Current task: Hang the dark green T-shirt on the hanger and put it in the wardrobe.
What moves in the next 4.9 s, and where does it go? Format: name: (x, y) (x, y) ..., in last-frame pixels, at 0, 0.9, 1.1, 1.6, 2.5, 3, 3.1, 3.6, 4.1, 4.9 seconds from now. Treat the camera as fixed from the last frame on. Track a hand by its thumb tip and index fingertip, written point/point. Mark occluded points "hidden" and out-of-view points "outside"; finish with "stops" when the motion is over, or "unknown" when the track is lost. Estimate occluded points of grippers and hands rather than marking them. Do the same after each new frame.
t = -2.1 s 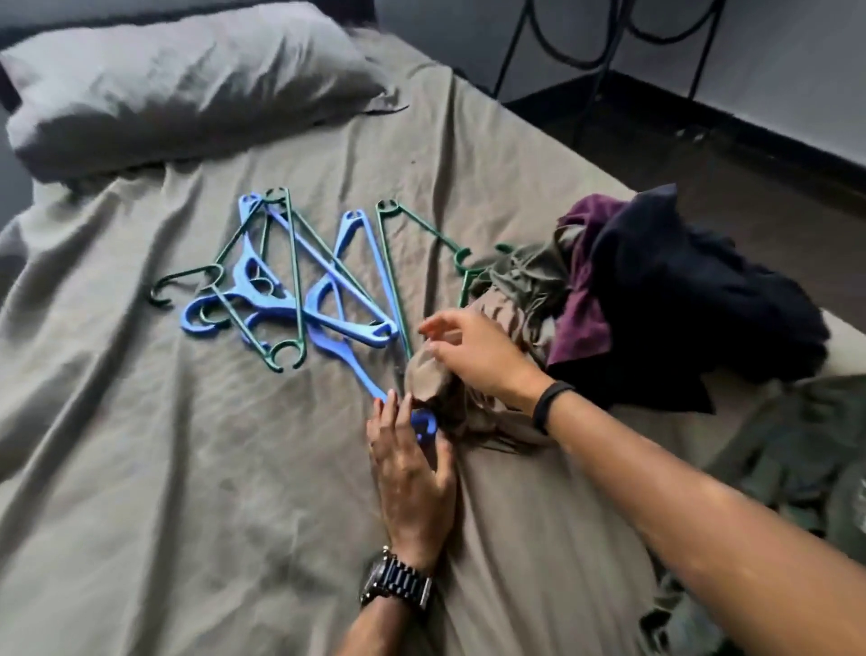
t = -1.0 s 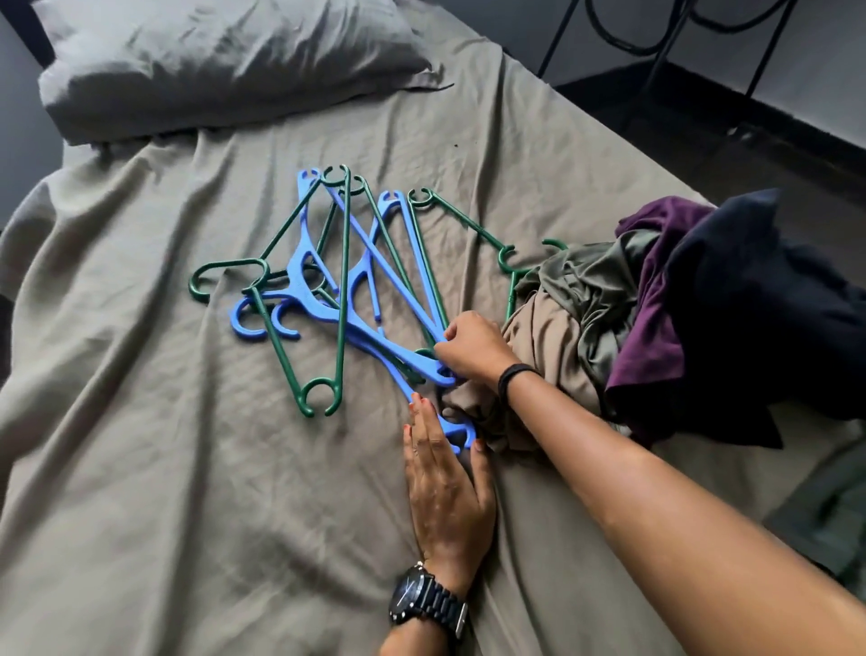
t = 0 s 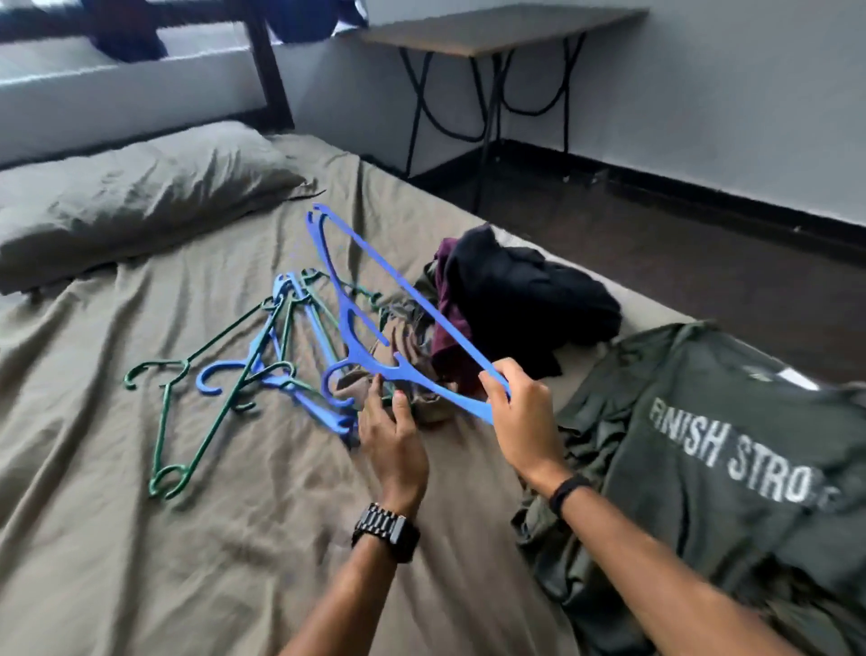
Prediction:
blue plastic hanger: (395, 331) outside outside outside outside (863, 287) outside (857, 273) outside outside
dark green FINISH STRONG T-shirt: (717, 494) (717, 494) (722, 487) (701, 478) (713, 471) (712, 453) (714, 449) (703, 451) (738, 447) (795, 409)
left hand: (396, 389)/(377, 372) (741, 363)/(771, 367) (760, 348)/(778, 355) (718, 333)/(686, 329) (749, 329)/(751, 328) (731, 296)/(733, 296) (731, 290)/(743, 287) (746, 276)/(758, 275) (776, 284)/(803, 279) outside
right hand: (486, 372)/(490, 388) outside outside outside outside outside outside (810, 377)/(816, 401) outside outside

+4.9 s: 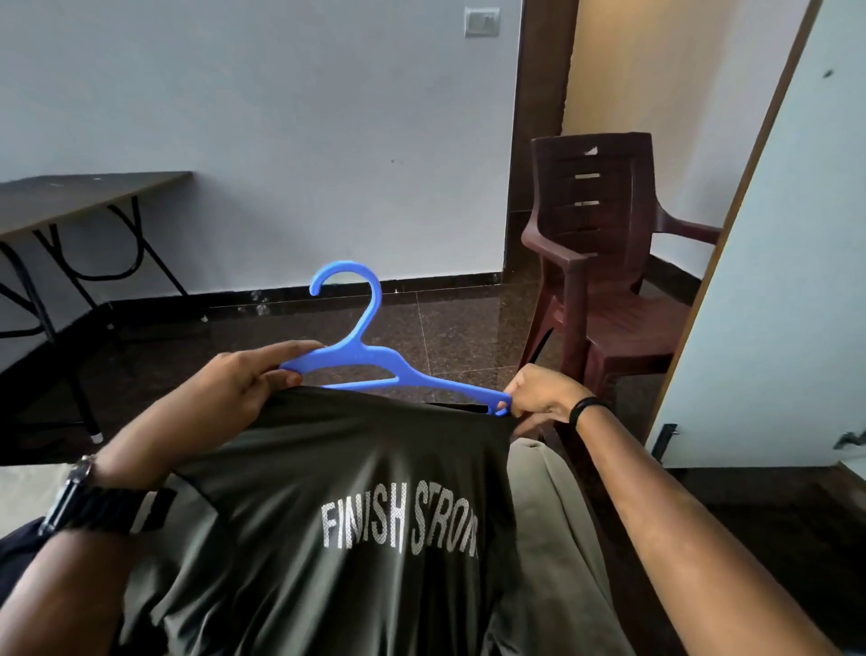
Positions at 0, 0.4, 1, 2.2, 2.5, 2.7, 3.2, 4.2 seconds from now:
blue plastic hanger: (363, 365) (362, 342) (426, 173) outside outside outside outside hidden
dark green FINISH STRONG T-shirt: (365, 530) (377, 515) (441, 426) (551, 280) (700, 218) outside outside hidden
left hand: (296, 372)/(331, 352) (309, 350)/(315, 342) (354, 153)/(348, 169) outside outside outside outside unknown
right hand: (524, 416)/(497, 416) (510, 368)/(493, 373) (561, 147)/(553, 130) outside outside outside outside unknown

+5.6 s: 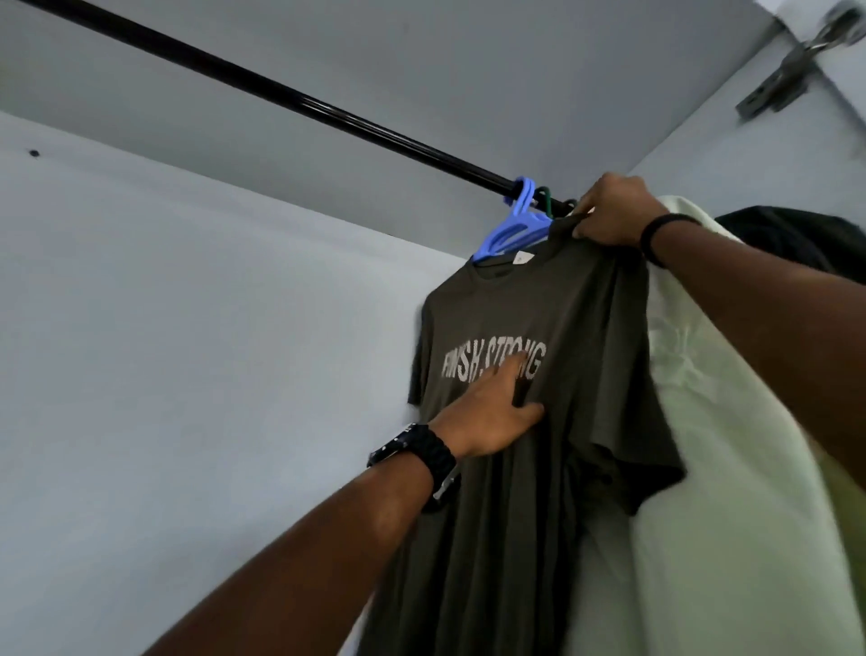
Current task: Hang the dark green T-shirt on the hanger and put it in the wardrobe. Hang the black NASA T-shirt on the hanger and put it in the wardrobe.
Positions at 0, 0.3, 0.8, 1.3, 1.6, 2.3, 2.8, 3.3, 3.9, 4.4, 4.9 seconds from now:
blue plastic hanger: (517, 227) (542, 209) (752, 116) hidden hidden hidden hidden hidden hidden hidden hidden
dark green FINISH STRONG T-shirt: (521, 433) (543, 444) (772, 531) (772, 531) hidden hidden hidden hidden hidden hidden hidden
left hand: (538, 405)/(524, 350) (537, 360)/(569, 346) (738, 604)/(749, 530) unknown
right hand: (577, 224)/(578, 211) (615, 215)/(631, 186) (776, 570)/(732, 421) unknown

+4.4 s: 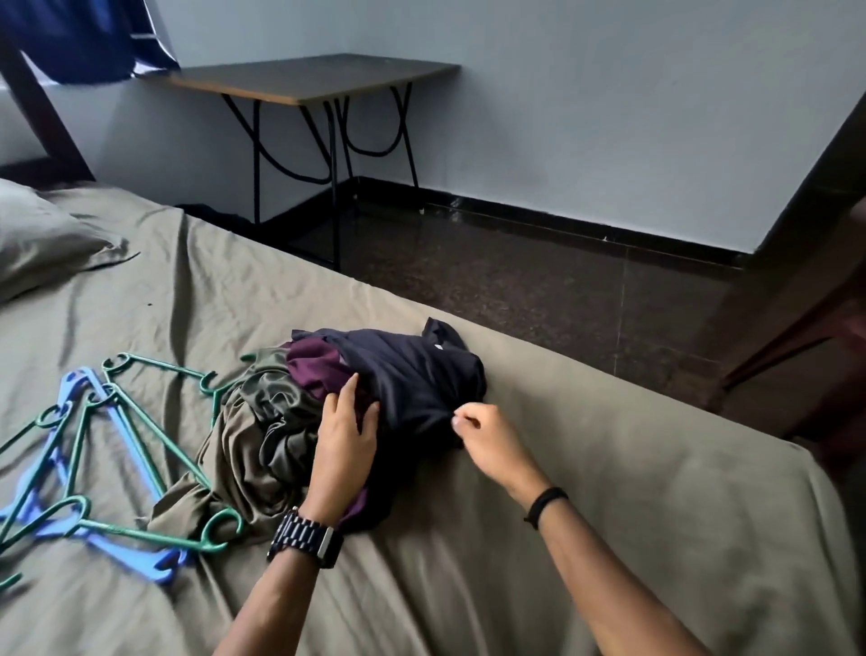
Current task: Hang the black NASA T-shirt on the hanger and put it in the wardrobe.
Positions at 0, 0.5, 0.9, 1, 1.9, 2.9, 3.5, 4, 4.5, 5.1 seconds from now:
black NASA T-shirt: (417, 385) (439, 395) (546, 404) (566, 427) (615, 511) (714, 541) outside outside outside outside
left hand: (377, 402)/(356, 371) (379, 397)/(371, 365) (332, 390)/(320, 366) (377, 381)/(372, 349) (574, 488)/(574, 468) (724, 421)/(763, 410) outside (859, 312)/(819, 289) outside outside
right hand: (453, 420)/(454, 436) (514, 347)/(510, 339) (702, 278)/(706, 279) (713, 296)/(718, 298) (631, 485)/(647, 440) (752, 453)/(791, 395) outside outside outside outside

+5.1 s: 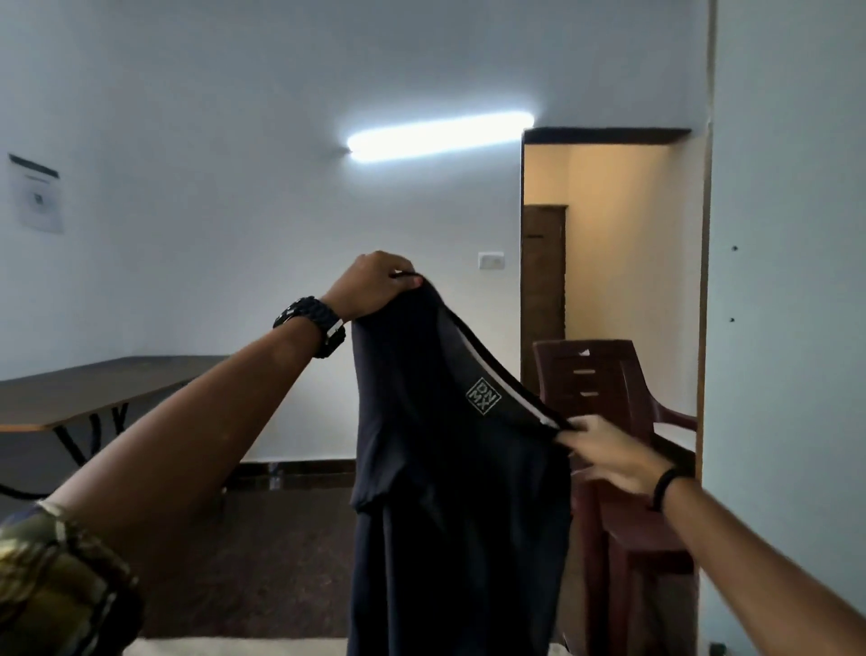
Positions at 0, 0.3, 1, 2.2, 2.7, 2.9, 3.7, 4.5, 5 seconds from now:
black NASA T-shirt: (453, 487) (500, 405) (493, 332) outside outside outside stops
left hand: (418, 279)/(413, 288) (377, 224)/(376, 237) (383, 104)/(379, 124) (360, 602)/(356, 606) outside/(356, 643) outside outside outside outside
right hand: (545, 438)/(535, 440) (573, 264)/(560, 276) (563, 74)/(609, 125) (500, 617)/(510, 625) outside/(472, 620) outside outside outside outside

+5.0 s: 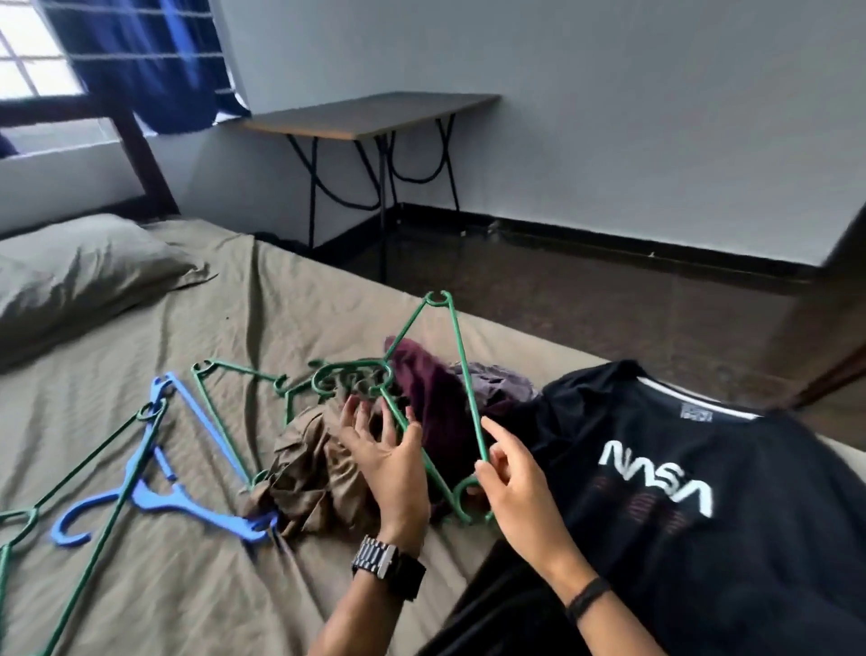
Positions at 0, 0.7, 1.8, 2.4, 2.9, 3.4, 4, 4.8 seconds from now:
black NASA T-shirt: (670, 521) (670, 521) (655, 536) (663, 533) (666, 527) (663, 521) (671, 516) (640, 509)
green plastic hanger: (430, 399) (822, 425) (838, 413) (850, 415) (823, 401) (814, 397) (743, 379) (701, 348)
left hand: (412, 422)/(359, 395) (708, 399)/(724, 419) (638, 372)/(619, 368) (636, 347)/(637, 352) (660, 360)/(669, 365) (632, 375)/(655, 366) (688, 348)/(695, 343) (655, 321)/(675, 321)
right hand: (478, 459)/(475, 413) (809, 491)/(795, 454) outside outside outside outside (803, 382)/(791, 369) (740, 414)/(743, 440)

